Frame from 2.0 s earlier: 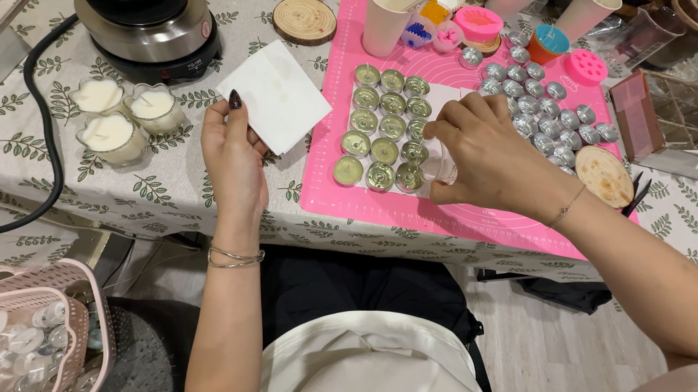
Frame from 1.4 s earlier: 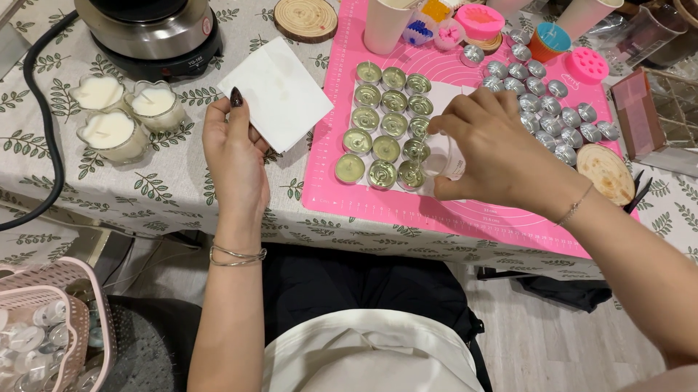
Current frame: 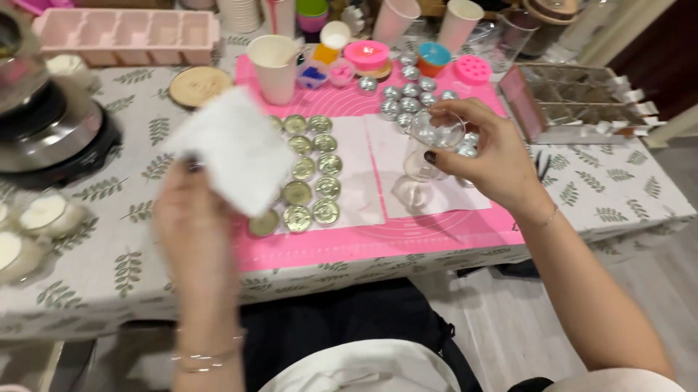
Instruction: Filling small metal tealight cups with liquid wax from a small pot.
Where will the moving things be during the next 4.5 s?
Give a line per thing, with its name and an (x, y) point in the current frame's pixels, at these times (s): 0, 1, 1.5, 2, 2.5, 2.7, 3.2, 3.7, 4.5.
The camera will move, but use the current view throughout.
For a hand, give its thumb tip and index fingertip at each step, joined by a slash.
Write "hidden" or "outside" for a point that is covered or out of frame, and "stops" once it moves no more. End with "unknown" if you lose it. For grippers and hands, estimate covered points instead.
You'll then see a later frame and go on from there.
folded white paper tissue: (234, 150) (183, 142) (177, 185) (182, 184) (171, 171) (172, 175) (174, 176) (174, 172) (179, 174)
small clear glass beaker: (432, 144) (537, 142) (516, 144) stops
silver metal tealight cup: (389, 109) (389, 109) (389, 109) (389, 109) (389, 109) (389, 109) (389, 109) (389, 109) (348, 126)
left hand: (204, 167)/(211, 154) (147, 170)/(159, 145) (135, 207)/(146, 190) (149, 201)/(160, 187) (142, 193)/(146, 180) (137, 194)/(145, 178) (142, 193)/(151, 182) (140, 190)/(148, 177) (143, 189)/(152, 174)
right hand: (437, 158)/(432, 113) (532, 145)/(553, 126) (351, 134)/(347, 106) (290, 77)/(288, 51) (385, 206)/(379, 191) (386, 231)/(379, 218) (391, 233)/(383, 222) (414, 107)/(412, 95) (357, 127)/(354, 119)

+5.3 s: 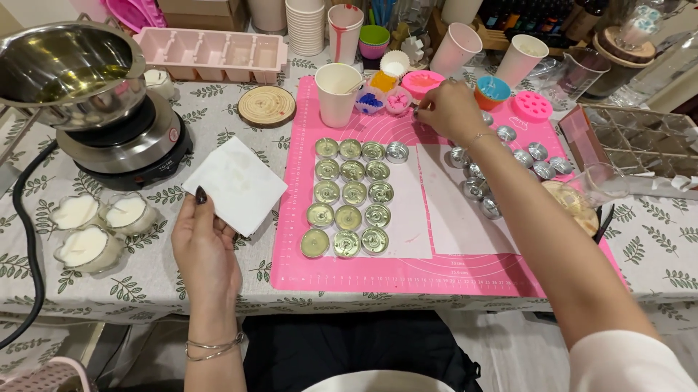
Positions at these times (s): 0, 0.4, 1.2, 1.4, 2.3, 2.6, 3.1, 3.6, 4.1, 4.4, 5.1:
silver metal tealight cup: (420, 112) (417, 113) (407, 166) (402, 167) stops
silver metal tealight cup: (447, 127) (447, 127) (447, 127) (447, 127) (447, 127) (439, 120) (439, 118) (432, 175) (415, 191) (404, 191) (402, 190)
right hand: (422, 114)/(425, 108) (427, 108)/(429, 105) (416, 158)/(415, 152) (411, 163)/(410, 157) (455, 114)/(456, 108) (447, 114)/(450, 107) (447, 112)/(447, 106) (444, 161)/(443, 156) (424, 186)/(424, 180) (414, 187)/(413, 182) (461, 146)/(462, 141)

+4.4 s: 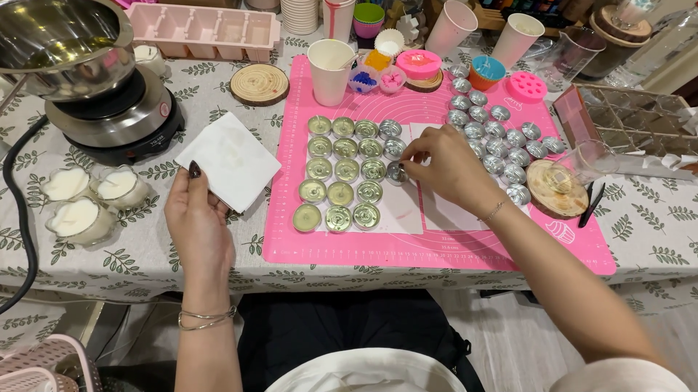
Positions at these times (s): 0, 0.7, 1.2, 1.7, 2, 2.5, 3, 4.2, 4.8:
silver metal tealight cup: hidden (451, 135) (416, 195) (392, 193) stops
silver metal tealight cup: (467, 168) (467, 168) (467, 168) (467, 168) (466, 167) (463, 165) (405, 219) (394, 214) (394, 214)
right hand: (408, 168)/(408, 163) (456, 130)/(457, 125) (424, 188)/(421, 184) (395, 187)/(394, 184) (446, 160)/(443, 153) (477, 160)/(477, 152) (418, 212)/(415, 205) (616, 131)/(627, 117) (590, 174)/(603, 149)

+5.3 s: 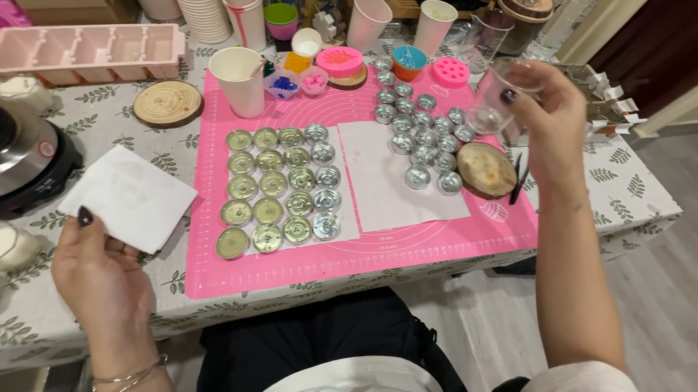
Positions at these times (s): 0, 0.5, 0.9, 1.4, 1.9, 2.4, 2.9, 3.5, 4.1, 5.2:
folded white paper tissue: (129, 198) (141, 201) (140, 203) (138, 205) (138, 205) (139, 204) (137, 205) (138, 205) (138, 207) (161, 181)
small clear glass beaker: (501, 98) (364, 125) (345, 120) (348, 128) (350, 125) (349, 122) (343, 117) (337, 112) (332, 112) (341, 122)
left hand: (94, 218)/(102, 201) (105, 216)/(112, 208) (100, 218)/(111, 204) (97, 220)/(111, 198) (99, 221)/(116, 198) (101, 222)/(115, 199) (98, 221)/(113, 198) (98, 220)/(114, 198) (99, 221)/(116, 200) (107, 203)/(133, 188)
right hand: (514, 100)/(516, 69) (362, 133)/(359, 99) (355, 138)/(349, 107) (345, 140)/(341, 109) (338, 137)/(342, 111) (331, 135)/(344, 112) (322, 130)/(338, 106) (320, 125)/(336, 103) (313, 130)/(338, 103) (329, 133)/(336, 108)

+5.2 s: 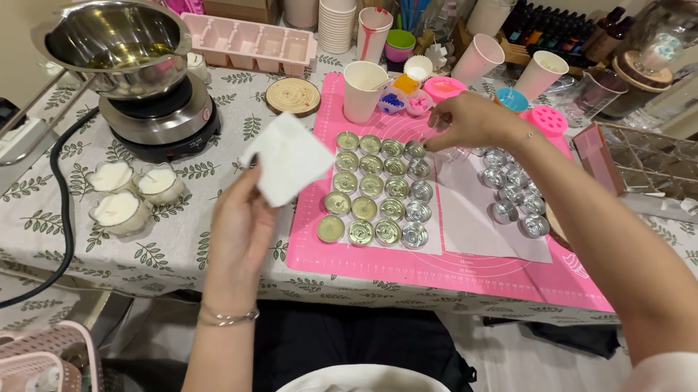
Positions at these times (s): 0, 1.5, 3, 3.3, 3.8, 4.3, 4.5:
folded white paper tissue: (288, 158) (540, 192) (513, 213) (448, 188) (361, 153) (482, 171) (577, 193)
small clear glass beaker: (445, 142) (602, 215) hidden hidden (591, 205) stops
steel melting pot with handle: (120, 47) (120, 47) (120, 47) (113, 57) (113, 47) (196, 15) (353, 44)
left hand: (247, 166)/(264, 159) (502, 190)/(521, 191) outside (52, 110)/(117, 137) (72, 96)/(126, 108) (101, 88)/(151, 112) (237, 120)/(255, 150)
right hand: (431, 149)/(439, 128) (611, 221)/(635, 200) (543, 214)/(538, 206) (488, 202)/(478, 192) (399, 175)/(384, 154) (520, 205)/(504, 182) (616, 233)/(600, 206)

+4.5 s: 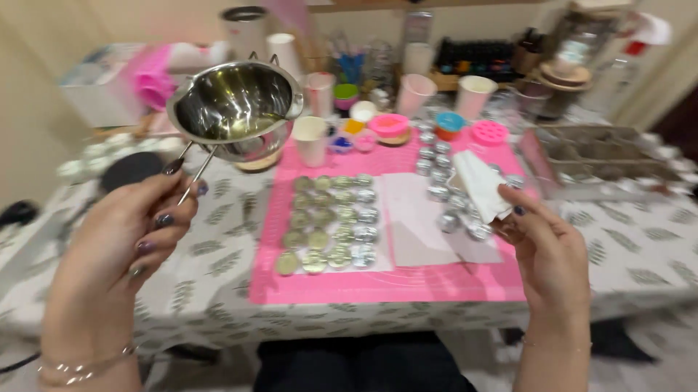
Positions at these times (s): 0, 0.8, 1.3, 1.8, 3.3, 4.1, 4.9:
folded white paper tissue: (482, 187) (638, 177) (634, 185) (622, 191) (601, 197) (596, 196) (593, 197)
steel melting pot with handle: (237, 109) (485, 133) (515, 131) (518, 128) stops
left hand: (169, 175)/(187, 195) (451, 195)/(454, 207) (479, 186)/(479, 201) (481, 181)/(478, 200) stops
right hand: (518, 216)/(504, 195) (697, 213)/(653, 191) (681, 221)/(651, 201) (658, 220)/(639, 203) (636, 225)/(619, 208) (629, 223)/(613, 206) (626, 223)/(611, 207)

